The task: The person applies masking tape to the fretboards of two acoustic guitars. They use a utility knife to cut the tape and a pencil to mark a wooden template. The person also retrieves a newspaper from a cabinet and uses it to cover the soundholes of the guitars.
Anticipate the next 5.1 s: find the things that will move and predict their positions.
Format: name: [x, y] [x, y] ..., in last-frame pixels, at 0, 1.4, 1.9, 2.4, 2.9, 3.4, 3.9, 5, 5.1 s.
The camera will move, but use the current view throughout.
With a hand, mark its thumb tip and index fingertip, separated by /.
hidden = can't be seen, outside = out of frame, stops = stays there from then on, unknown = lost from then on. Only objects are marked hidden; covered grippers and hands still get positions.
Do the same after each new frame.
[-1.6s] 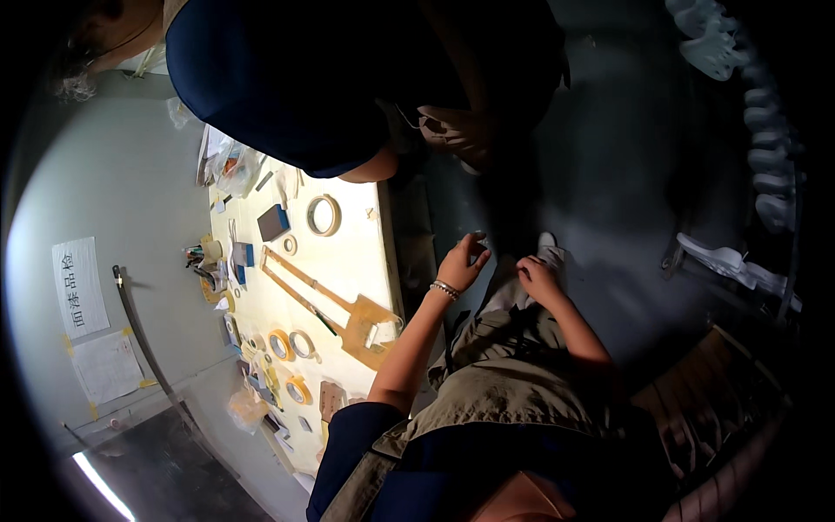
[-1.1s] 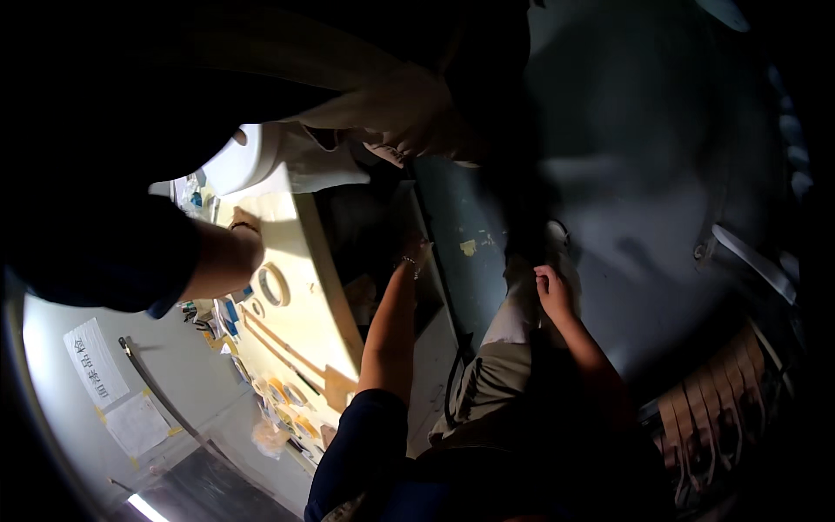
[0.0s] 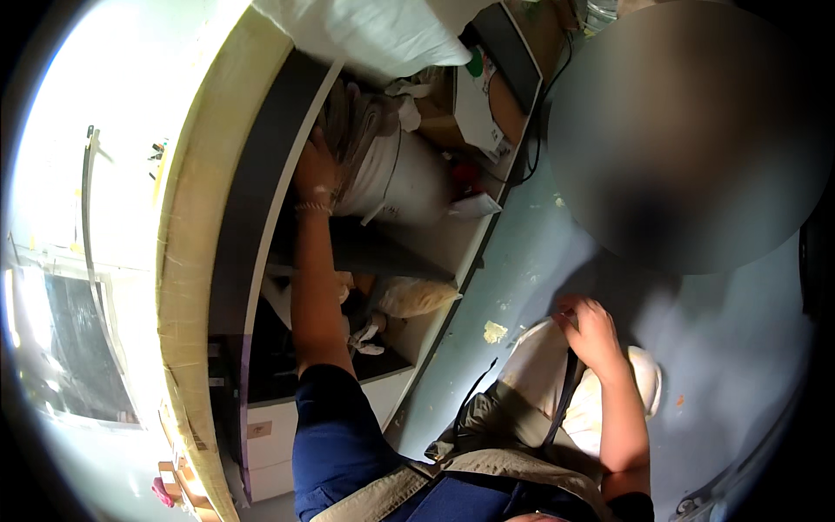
stack of newspapers: [350, 130] [373, 214] [596, 476] [132, 341] [153, 401] [179, 390] [203, 386] stops
left hand: [325, 128]/[303, 117] [361, 311]/[370, 270] unknown
right hand: [562, 317]/[564, 304] [545, 334]/[534, 327] [689, 470]/[643, 445] [225, 405]/[285, 393] [147, 374]/[161, 383] [172, 375]/[181, 384] [160, 372]/[169, 379] [175, 374]/[181, 379] [175, 373]/[181, 379]

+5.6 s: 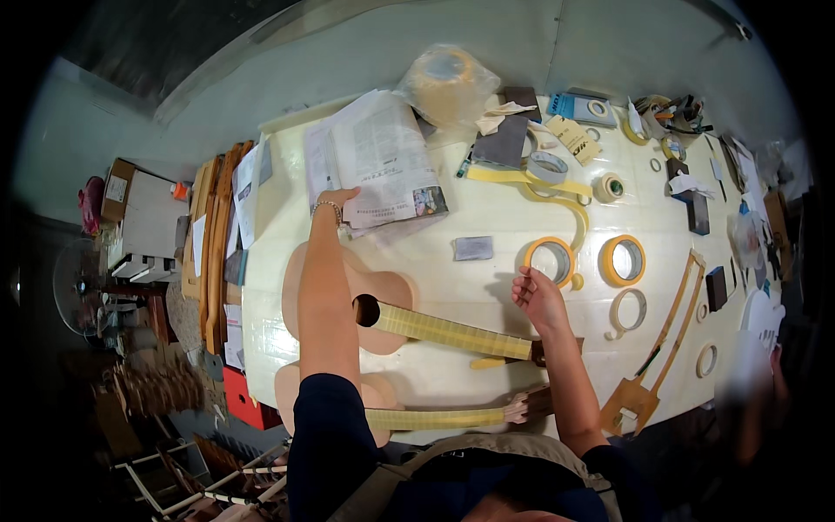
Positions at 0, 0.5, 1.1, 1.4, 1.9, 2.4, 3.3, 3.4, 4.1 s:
stack of newspapers: [376, 163] [390, 165] [418, 159] [421, 158] [417, 172] stops
grayish newspaper sheet: hidden [437, 97] [442, 129] [439, 143] [440, 146] [500, 375] [374, 323] [377, 324] [372, 303]
left hand: [356, 188]/[343, 194] [466, 155]/[449, 148] [467, 179]/[450, 170] [454, 162]/[454, 169] [388, 146]/[429, 108] [505, 417]/[494, 403] [373, 286]/[374, 238] [375, 286]/[380, 239] [352, 302]/[370, 277]
right hand: [536, 270]/[523, 270] [536, 268]/[523, 268] [539, 270]/[526, 270] [516, 261]/[505, 258] [528, 259]/[557, 230] [539, 377]/[542, 371] [473, 299]/[478, 300] stops

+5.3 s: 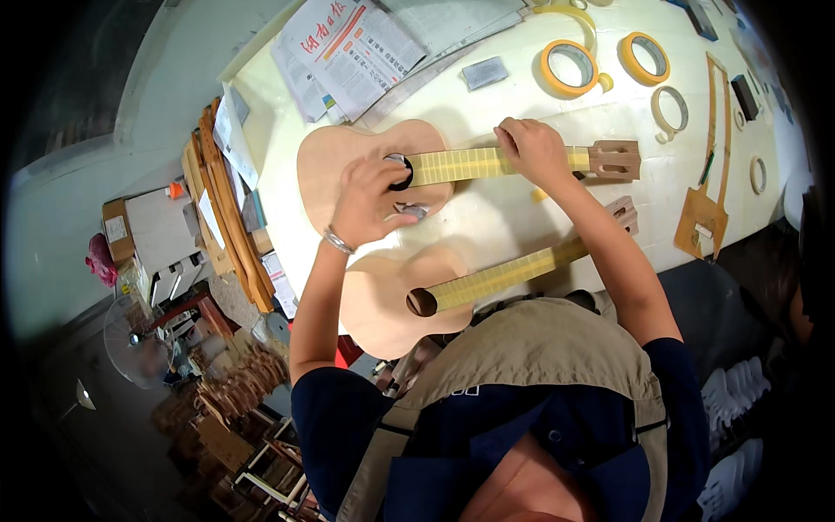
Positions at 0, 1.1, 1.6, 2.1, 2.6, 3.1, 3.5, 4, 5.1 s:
newspaper sheet with red masthead: [352, 50] [352, 50] [339, 33] [333, 25] [353, 31] [337, 16] [446, 287] [481, 346] [429, 298]
left hand: [410, 216]/[405, 173] [356, 95]/[355, 88] [390, 54]/[384, 44] [358, 26]/[344, 20] [345, 2]/outside [277, 55]/[292, 23] [467, 318]/[465, 334] [490, 338]/[453, 326] [404, 286]/[401, 251]
right hand: [501, 131]/[509, 135] [501, 132]/[510, 135] [499, 136]/[510, 140] [501, 136]/[508, 139] [498, 135]/[508, 139] [531, 103]/[542, 78] [495, 222]/[486, 221] [487, 295]/[467, 307] [500, 227]/[505, 223]

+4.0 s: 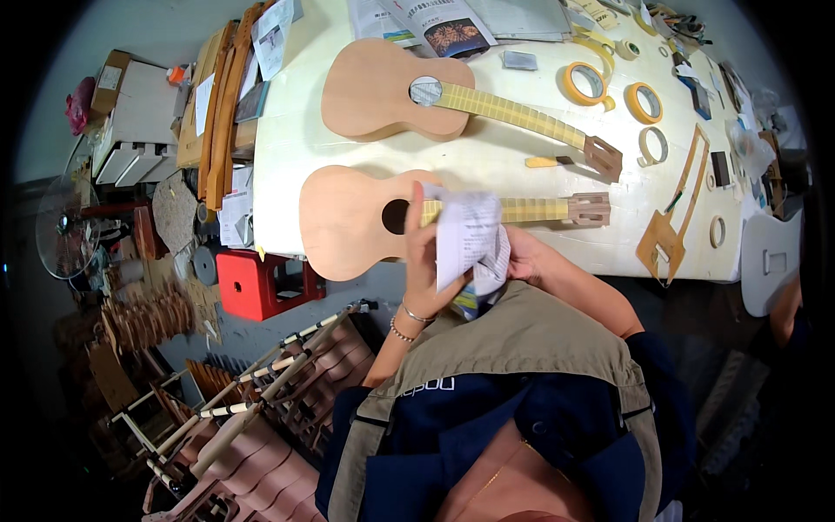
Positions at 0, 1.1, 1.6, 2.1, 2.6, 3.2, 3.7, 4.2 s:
newspaper sheet with red masthead: [470, 248] [400, 228] [405, 226] [403, 216] [398, 215] [405, 216] [402, 212] [400, 209]
left hand: [477, 247]/[450, 214] [377, 212]/[388, 177] [393, 214]/[389, 162] [399, 227]/[395, 185] [393, 234]/[392, 230] [404, 230]/[396, 223] [404, 231]/[400, 230] [391, 230]/[399, 231]
right hand: [473, 221]/[450, 228] [491, 181]/[495, 182] [491, 178]/[496, 179] [492, 178]/[497, 178] [492, 178]/[497, 180] [506, 246]/[506, 244] stops

